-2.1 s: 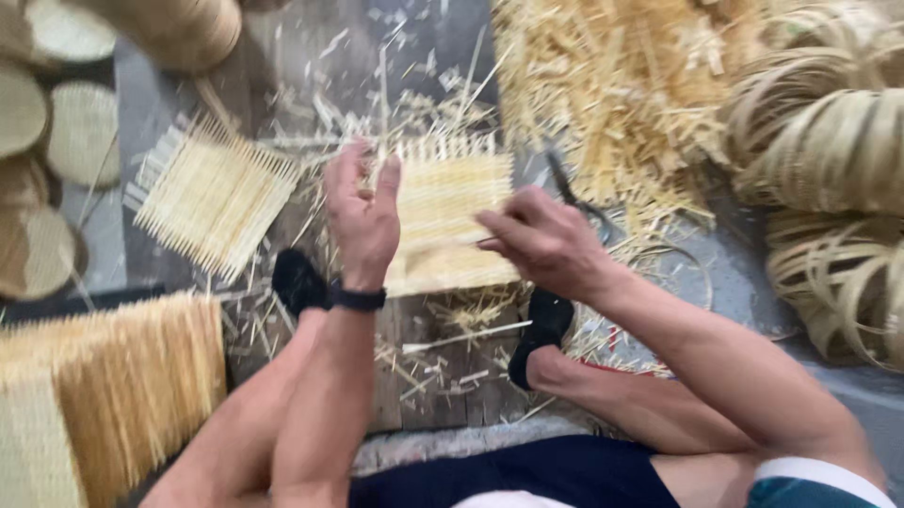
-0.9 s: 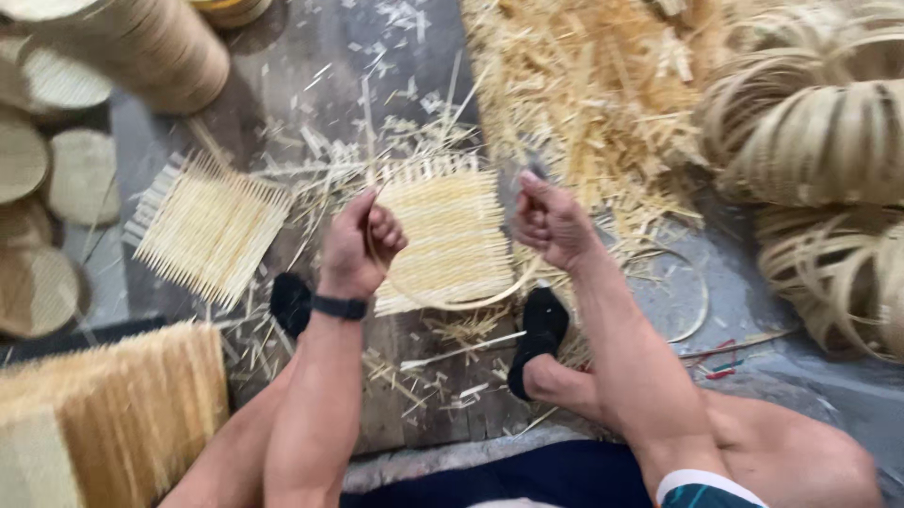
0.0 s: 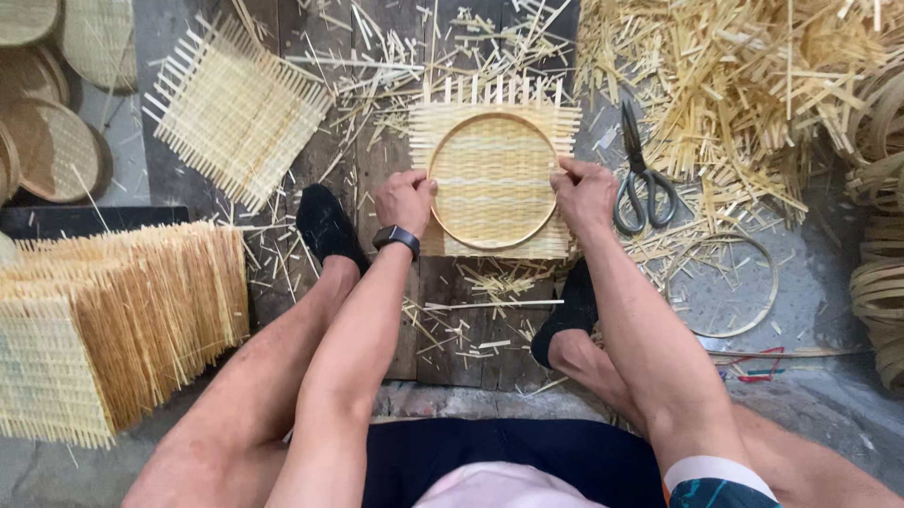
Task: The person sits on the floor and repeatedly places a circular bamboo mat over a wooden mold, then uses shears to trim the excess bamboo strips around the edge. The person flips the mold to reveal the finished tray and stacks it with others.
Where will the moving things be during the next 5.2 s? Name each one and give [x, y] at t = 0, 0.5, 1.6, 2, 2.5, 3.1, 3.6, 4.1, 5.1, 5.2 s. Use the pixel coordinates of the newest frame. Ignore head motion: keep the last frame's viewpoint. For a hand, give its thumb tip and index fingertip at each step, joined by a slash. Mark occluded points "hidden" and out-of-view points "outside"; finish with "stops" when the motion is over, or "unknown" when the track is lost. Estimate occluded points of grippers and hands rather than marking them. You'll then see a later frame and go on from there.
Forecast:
woven bamboo mat: [493, 175] [493, 175] [491, 182] [493, 167] [487, 187] [495, 182] [492, 201] [519, 183] [556, 223] [566, 223]
thin bamboo hoop: [493, 181] [495, 178] [498, 189] [500, 182] [491, 197] [497, 194] [494, 207] [507, 213] [537, 226] [543, 226]
round wooden mold: hidden hidden hidden hidden hidden hidden hidden [509, 153] [536, 229] [541, 227]
left hand: [432, 181]/[426, 174] [433, 181]/[427, 173] [461, 142]/[454, 136] [484, 130]/[479, 132] [479, 133]/[478, 139] [465, 132]/[447, 120] [444, 182]/[444, 189] [505, 208]/[515, 191] [436, 205]/[434, 195] [484, 212]/[470, 196]
right hand: [555, 177]/[563, 160] [558, 173]/[565, 164] [470, 243]/[477, 188] [457, 247]/[458, 216] [493, 136]/[502, 133] [465, 113]/[478, 133] [464, 139]/[485, 139] [700, 214]/[711, 210] [528, 246]/[517, 191] [543, 240]/[548, 186]

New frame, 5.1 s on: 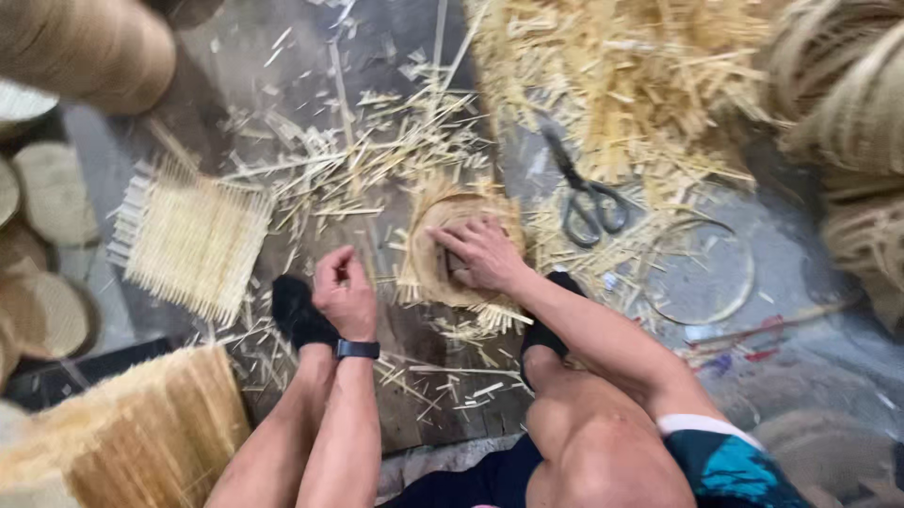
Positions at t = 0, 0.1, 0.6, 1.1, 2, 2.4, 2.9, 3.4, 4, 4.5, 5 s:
woven bamboo mat: [459, 254] [465, 252] [469, 245] [459, 231] [465, 227] [457, 229] [457, 229] [461, 233] [448, 238] [444, 234] [445, 244]
thin bamboo hoop: [459, 251] [465, 250] [469, 245] [459, 228] [465, 224] [458, 228] [459, 225] [465, 233] [450, 238] [445, 238] [445, 247]
round wooden mold: [459, 254] [463, 251] [468, 244] [458, 228] [466, 223] [461, 228] [459, 225] [466, 235] [450, 238] [448, 239] [449, 247]
dark metal shears: [582, 190] [582, 190] [576, 200] [563, 247] [554, 203] [537, 200] [547, 199] [534, 200] [522, 205] [507, 204] [524, 208]
left hand: [353, 258]/[349, 249] [402, 252]/[386, 239] [492, 263]/[431, 214] [492, 228]/[415, 211] [494, 236]/[427, 197] [481, 253]/[435, 191] [491, 242]/[421, 195] [481, 268]/[454, 194] [456, 278]/[468, 208] [473, 262]/[412, 208] [467, 276]/[434, 204]
right hand: [457, 271]/[430, 224] [469, 262]/[459, 212] [583, 240]/[603, 217] [559, 268]/[585, 248] [564, 216]/[583, 207] [557, 202]/[569, 193] [562, 202]/[579, 195] [540, 210]/[569, 190] [536, 210]/[549, 189] [525, 216]/[551, 198] [548, 208]/[550, 199]

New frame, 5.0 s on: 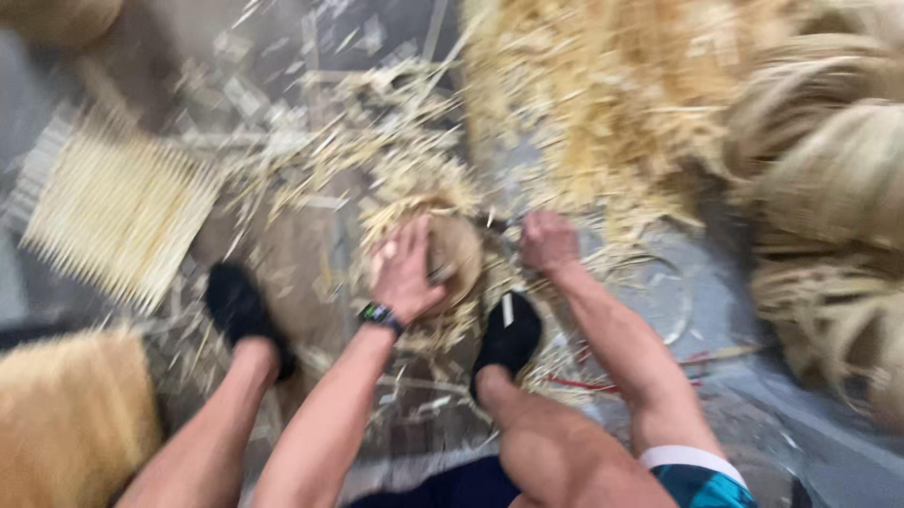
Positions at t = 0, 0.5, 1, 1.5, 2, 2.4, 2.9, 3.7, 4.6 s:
woven bamboo mat: [424, 257] [428, 253] [431, 252] [437, 253] [437, 264] [426, 268] [428, 272] [440, 272] [428, 268]
thin bamboo hoop: [424, 260] [427, 256] [430, 254] [437, 254] [437, 264] [426, 268] [428, 272] [440, 272] [428, 268]
dark metal shears: [504, 229] [494, 229] [506, 217] [499, 225] [499, 228] [533, 223] [570, 220] stops
left hand: [443, 290]/[418, 215] [449, 282]/[410, 212] [449, 286]/[424, 207] [442, 274]/[430, 209] [432, 285]/[453, 237] [420, 292]/[449, 245] [404, 225]/[398, 218] [388, 227]/[384, 228] [408, 314]/[412, 317]
right hand: [525, 231]/[528, 223] [518, 235]/[528, 223] [515, 237]/[542, 232] [513, 230]/[533, 217] [519, 242]/[525, 224] [528, 226]/[548, 221] [508, 253]/[514, 241] [485, 267]/[492, 260] [478, 289]/[477, 294]

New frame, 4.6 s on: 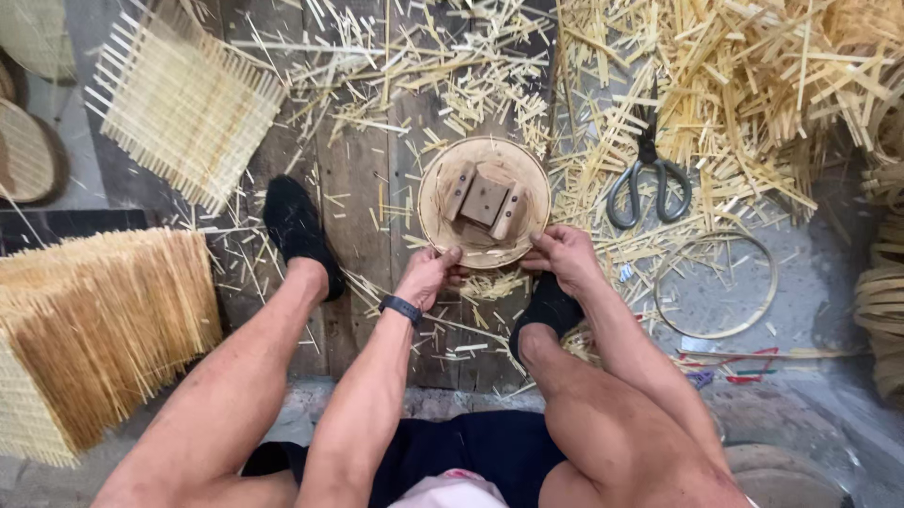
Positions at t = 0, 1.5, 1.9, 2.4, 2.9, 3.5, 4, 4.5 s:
woven bamboo mat: [484, 202] [520, 162] [519, 154] [381, 139] outside hidden hidden hidden
thin bamboo hoop: [484, 202] [509, 160] [511, 153] [383, 140] outside hidden hidden hidden
round wooden mold: [484, 202] [569, 190] [552, 178] [572, 207] [570, 228] [434, 174] [428, 170] [428, 170]
woven bamboo mat: [188, 103] [188, 103] [188, 103] [188, 103] [188, 103] [188, 103] [186, 86] outside
left hand: [456, 246]/[459, 250] [476, 159]/[472, 153] [467, 158]/[464, 150] [361, 190]/[374, 190] [401, 22]/[399, 19] [411, 160]/[410, 158] [259, 154]/[237, 137] [278, 121]/[280, 99]
right hand: [534, 233]/[531, 237] [502, 204]/[563, 168] [503, 206]/[557, 170] [583, 231]/[604, 200] [589, 250]/[615, 227] [514, 188]/[499, 178] [545, 245]/[537, 243] [551, 201]/[533, 203]

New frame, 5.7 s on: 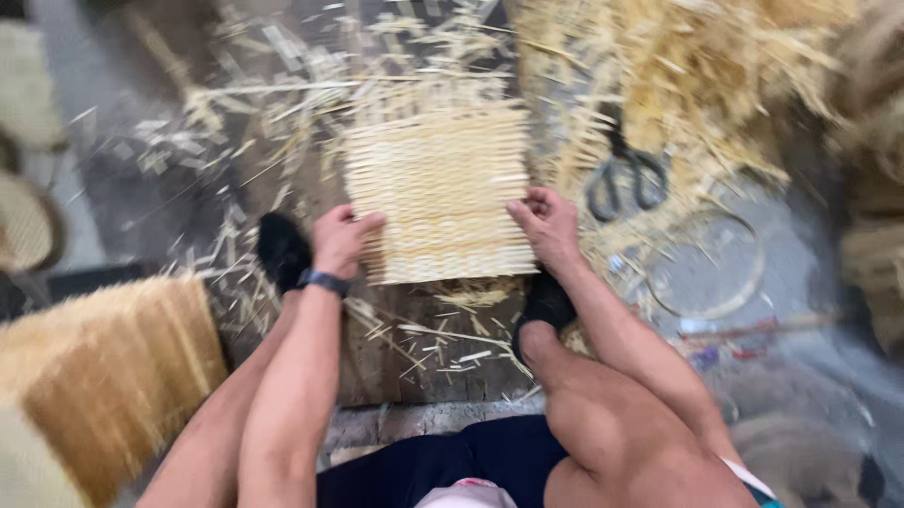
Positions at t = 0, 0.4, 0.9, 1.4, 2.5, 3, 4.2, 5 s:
thin bamboo hoop: [705, 264] [705, 264] [760, 221] [558, 299] [460, 190] [450, 195] [455, 187] [460, 181]
left hand: [380, 218]/[371, 209] [348, 203]/[326, 193] [472, 246]/[468, 224] [394, 339]/[437, 376] [313, 199]/[339, 215] [336, 201]/[351, 184] [381, 203]/[371, 200] [387, 196]/[378, 194]
right hand: [519, 203]/[526, 194] [646, 284]/[659, 279] [762, 296]/[758, 290] [798, 331]/[817, 225] [584, 213]/[588, 172] [540, 183]/[537, 156] [517, 188]/[522, 170] [523, 187]/[536, 174]

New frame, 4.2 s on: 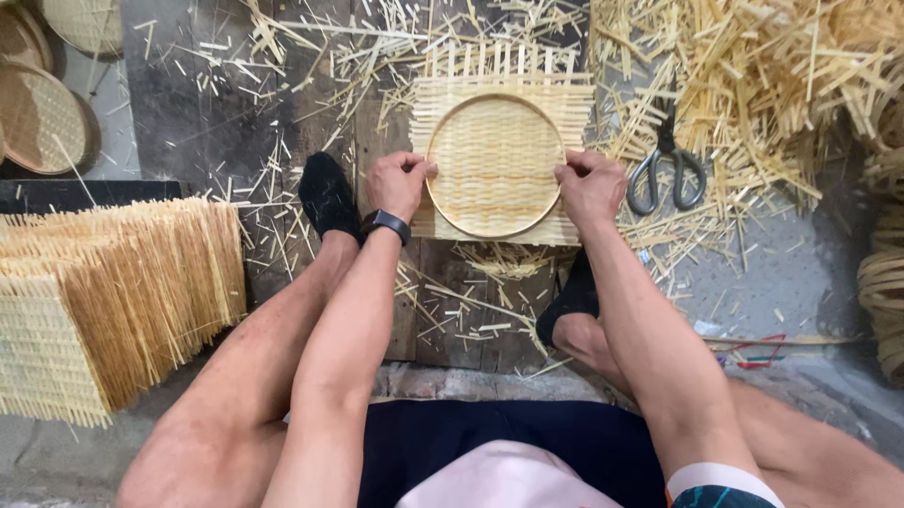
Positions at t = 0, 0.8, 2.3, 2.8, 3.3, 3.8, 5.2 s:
woven bamboo mat: [500, 152] [500, 152] [515, 148] [509, 176] [491, 168] [494, 175] [552, 124]
thin bamboo hoop: [496, 165] [498, 165] [511, 163] [506, 178] [490, 169] [492, 176] [552, 132]
left hand: [431, 164]/[422, 161] [433, 163]/[425, 160] [510, 93]/[505, 90] [507, 92]/[503, 97] [495, 84]/[474, 105] [496, 90]/[481, 96] [548, 178]/[539, 158]
right hand: [559, 166]/[565, 151] [560, 171]/[572, 162] [475, 229]/[476, 186] [532, 98]/[532, 98] [544, 97]/[535, 123] [530, 79]/[525, 87] [805, 215]/[806, 225]

